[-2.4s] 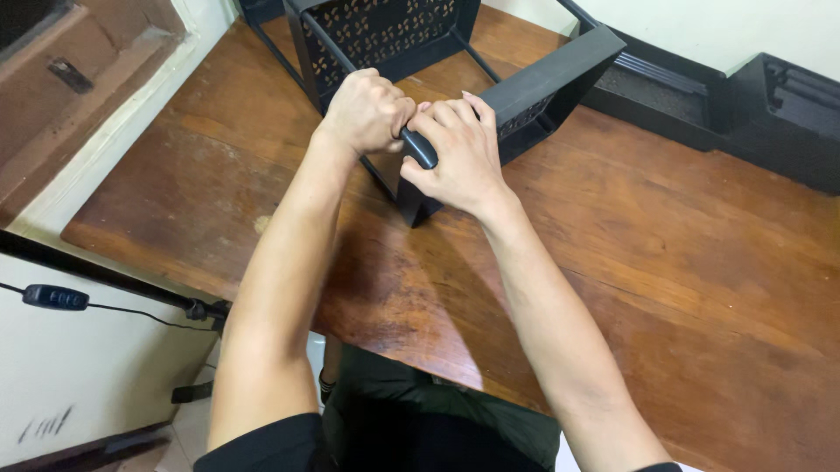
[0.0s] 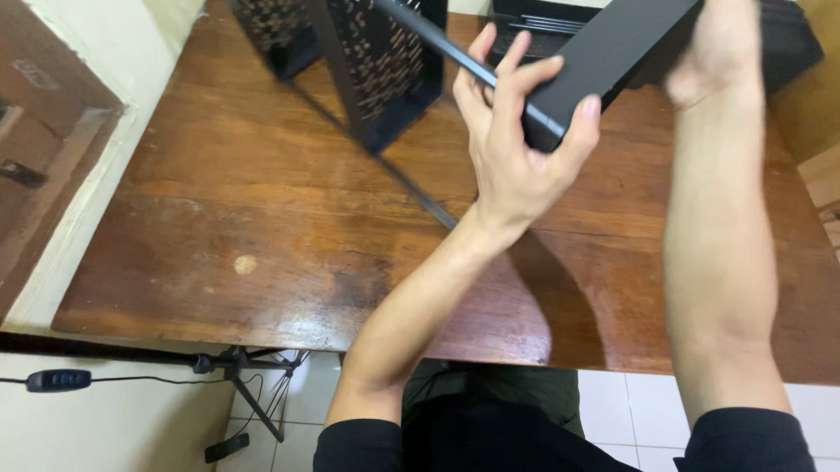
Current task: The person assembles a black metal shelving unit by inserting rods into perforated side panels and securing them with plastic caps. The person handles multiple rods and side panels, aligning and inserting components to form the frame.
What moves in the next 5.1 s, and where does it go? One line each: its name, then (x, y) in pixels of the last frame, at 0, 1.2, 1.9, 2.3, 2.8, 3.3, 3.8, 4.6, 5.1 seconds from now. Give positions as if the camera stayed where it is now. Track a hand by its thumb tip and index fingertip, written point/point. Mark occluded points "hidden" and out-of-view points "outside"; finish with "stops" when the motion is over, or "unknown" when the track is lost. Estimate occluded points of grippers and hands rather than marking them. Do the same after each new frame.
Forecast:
black shelving frame with rods and perforated trays: (394, 59) (511, 83) (631, 149) (641, 167) (656, 157) (656, 136) (642, 118) (623, 125) (606, 128)
black perforated tray: (610, 72) (367, 177) (445, 137) (472, 133) (476, 129) (482, 113) (475, 102) (474, 75) (441, 64)
left hand: (595, 117)/(550, 76) (456, 291)/(469, 276) (487, 245)/(518, 173) (495, 210)/(518, 141) (505, 215)/(547, 156) (527, 225)/(524, 202) (518, 231)/(517, 212) (468, 171)/(465, 131) (436, 93)/(421, 74)

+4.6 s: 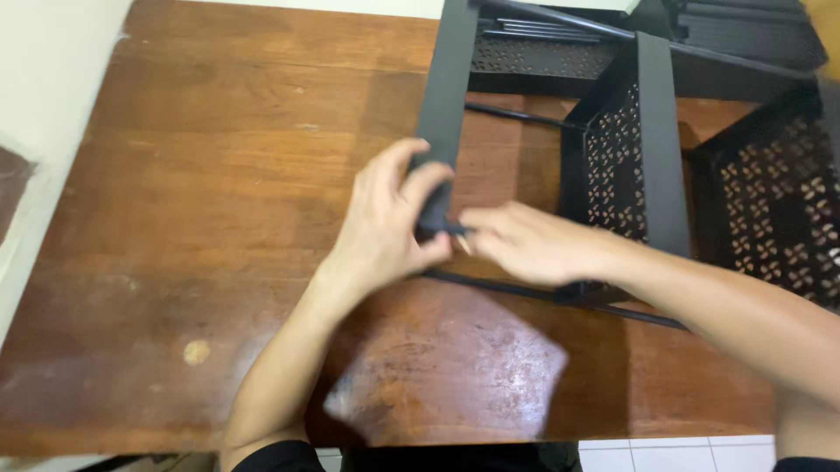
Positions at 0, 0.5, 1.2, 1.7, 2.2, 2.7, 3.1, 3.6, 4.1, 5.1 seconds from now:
black shelving frame with rods and perforated trays: (630, 170) (604, 157) (609, 149) (616, 153) (612, 148) (612, 118) (559, 138) (581, 111) (581, 110) (645, 118)
black perforated tray: (444, 118) (402, 98) (403, 106) (415, 91) (408, 82) (397, 47) (367, 37) (353, 59) (358, 58) (422, 102)
left hand: (448, 232)/(440, 189) (400, 133)/(378, 115) (395, 124)/(372, 113) (400, 127)/(374, 115) (400, 126)/(373, 113) (411, 120)/(379, 103) (387, 114)/(355, 99) (341, 121)/(318, 101) (342, 123)/(322, 107) (448, 228)/(445, 182)
right hand: (473, 239)/(473, 254) (399, 166)/(418, 158) (409, 175)/(419, 169) (410, 183)/(422, 175) (413, 171)/(415, 164) (438, 158)/(444, 150) (404, 163)/(410, 147) (347, 152)/(371, 138) (342, 160)/(360, 154) (486, 226)/(507, 211)

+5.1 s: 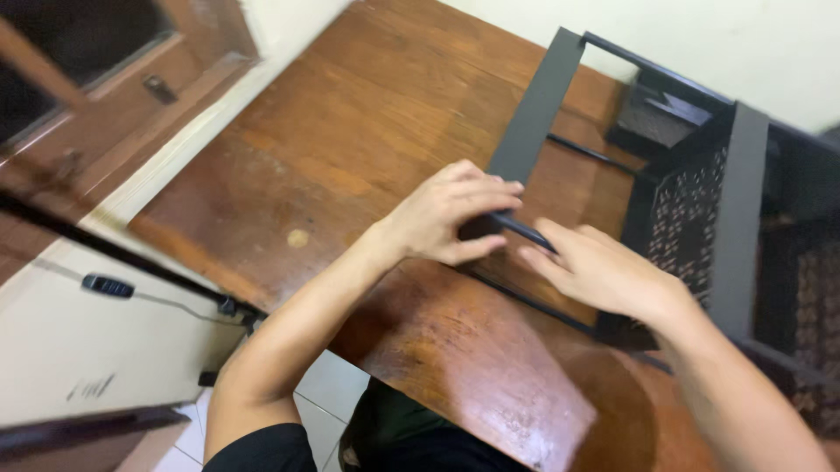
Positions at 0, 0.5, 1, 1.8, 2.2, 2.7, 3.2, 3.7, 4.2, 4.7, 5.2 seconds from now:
black shelving frame with rods and perforated trays: (702, 236) (820, 309) outside outside outside (830, 314) outside outside outside (829, 348) outside
black perforated tray: (528, 138) (636, 213) (670, 218) (680, 215) (675, 221) (651, 216) (684, 159) (669, 144) (625, 201) (615, 214) (658, 230)
left hand: (499, 239)/(514, 202) (656, 359)/(684, 336) (679, 374)/(691, 356) (645, 351)/(673, 344) (675, 286)/(702, 237) (678, 217)/(686, 170) (637, 213)/(666, 166) (584, 219)/(579, 208) (558, 229)/(596, 224) (547, 235)/(585, 229) (599, 309)/(648, 283)
right hand: (528, 256)/(551, 256) (763, 423)/(796, 437) (828, 419)/(763, 420) (822, 391)/(774, 404) outside outside (775, 329)/outside (715, 308)/(775, 340) (635, 405)/(663, 382) (759, 428)/(826, 433) (776, 466)/outside

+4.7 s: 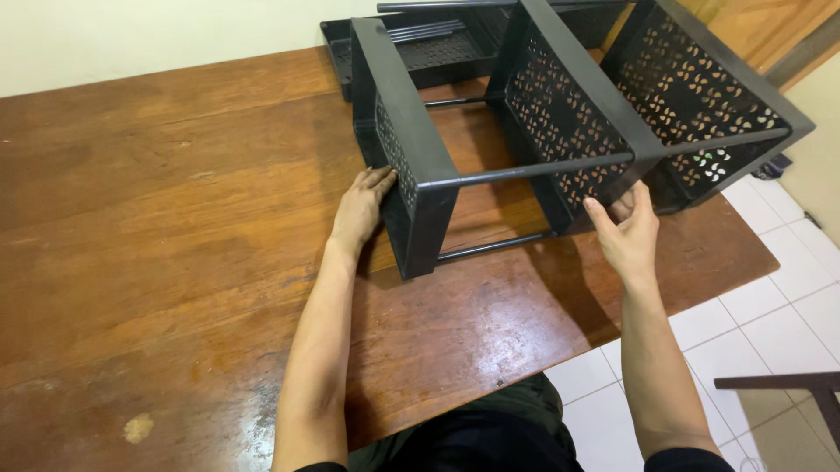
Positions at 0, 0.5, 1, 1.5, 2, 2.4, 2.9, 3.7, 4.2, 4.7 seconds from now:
black shelving frame with rods and perforated trays: (577, 118) (578, 118) (587, 121) (578, 118) (583, 114) (582, 107) (575, 108) (562, 109) (583, 110) (539, 128)
black perforated tray: (400, 144) (410, 143) (412, 140) (413, 135) (418, 131) (413, 112) (407, 114) (402, 128) (412, 127) (361, 121)
left hand: (376, 200)/(394, 172) (434, 227)/(443, 181) (519, 231)/(504, 221) (518, 233)/(504, 221) (498, 251)/(494, 224) (501, 239)/(498, 222) (504, 238)/(501, 219) (523, 220)/(512, 206) (521, 230)/(513, 217) (412, 232)/(406, 216)
right hand: (589, 199)/(616, 169) (614, 212)/(652, 197) (597, 169)/(584, 208) (604, 177)/(585, 215) (531, 233)/(538, 212) (531, 248)/(550, 233) (532, 235)/(548, 230) (633, 193)/(616, 195) (591, 174)/(586, 213) (470, 253)/(462, 256)

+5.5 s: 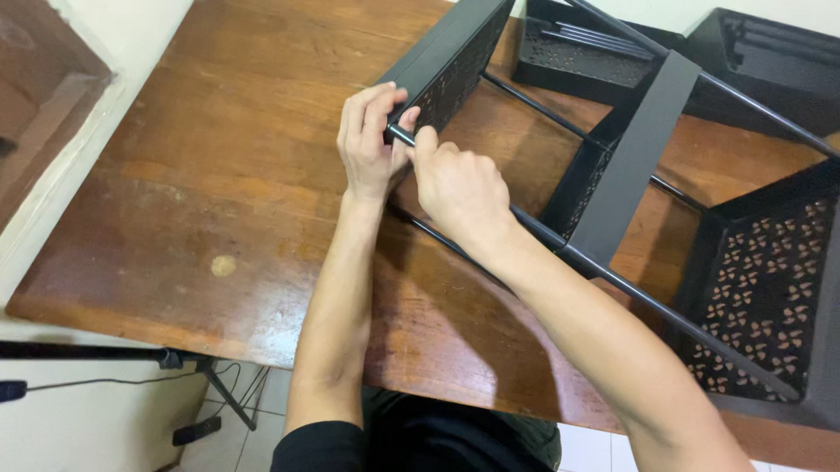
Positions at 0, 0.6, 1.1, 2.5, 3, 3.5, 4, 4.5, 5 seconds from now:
black shelving frame with rods and perforated trays: (623, 170) (616, 168) (630, 167) (705, 174) (720, 180) (724, 186) (710, 196) (705, 192) (706, 189)
black perforated tray: (440, 79) (426, 80) (432, 70) (499, 130) (502, 123) (421, 119) (404, 169) (379, 158) (379, 103)
left hand: (414, 106)/(391, 88) (412, 97)/(366, 103) (410, 101)/(367, 108) (505, 284)/(545, 231) (492, 288)/(521, 250) (463, 246)/(471, 210) (459, 279)/(464, 253) (416, 269)/(418, 255) (375, 175)/(375, 132)
right hand: (415, 155)/(434, 155) (404, 138)/(419, 148) (412, 150)/(426, 159) (563, 283)/(576, 269) (574, 298)/(587, 290) (565, 296)/(610, 290) (566, 278)/(601, 277) (572, 260)/(599, 256) (577, 262)/(606, 262)

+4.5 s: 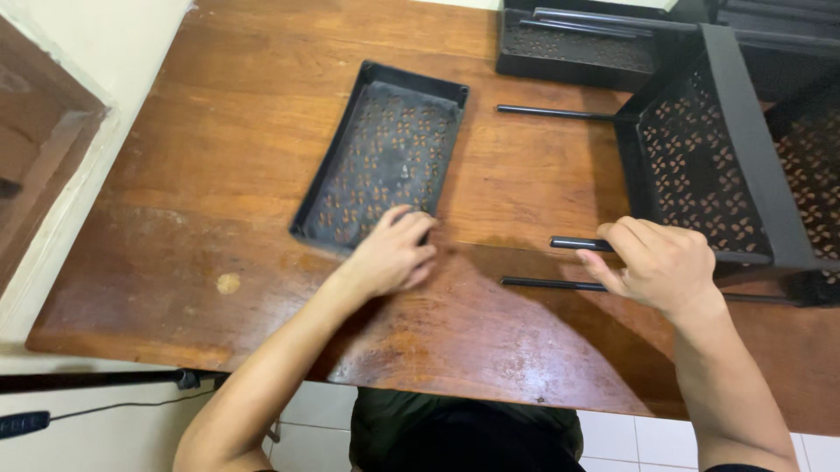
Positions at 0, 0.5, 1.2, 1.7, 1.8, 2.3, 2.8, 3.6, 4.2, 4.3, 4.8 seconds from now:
black shelving frame with rods and perforated trays: (709, 164) (709, 162) (722, 171) (716, 170) (712, 163) (676, 127) (654, 137) (659, 124) (651, 121) (635, 130) (637, 128)
black perforated tray: (383, 160) (376, 107) (414, 39) (418, 26) (417, 25) (434, 19) stops
left hand: (427, 268)/(427, 254) (377, 179)/(375, 137) (426, 103)/(403, 63) (435, 89)/(401, 52) (437, 91)/(411, 59) (606, 198)/(599, 156) (641, 225)/(608, 223) (620, 230)/(595, 215) (617, 218)/(600, 201) (618, 218)/(600, 208) (640, 232)/(602, 225)
right hand: (582, 243)/(609, 238) (587, 246)/(617, 243) (803, 241)/(788, 226) (793, 237)/(778, 226) (784, 227)/(771, 212) (635, 214)/(685, 149) (618, 221)/(648, 163) (720, 229)/(729, 201) outside outside outside

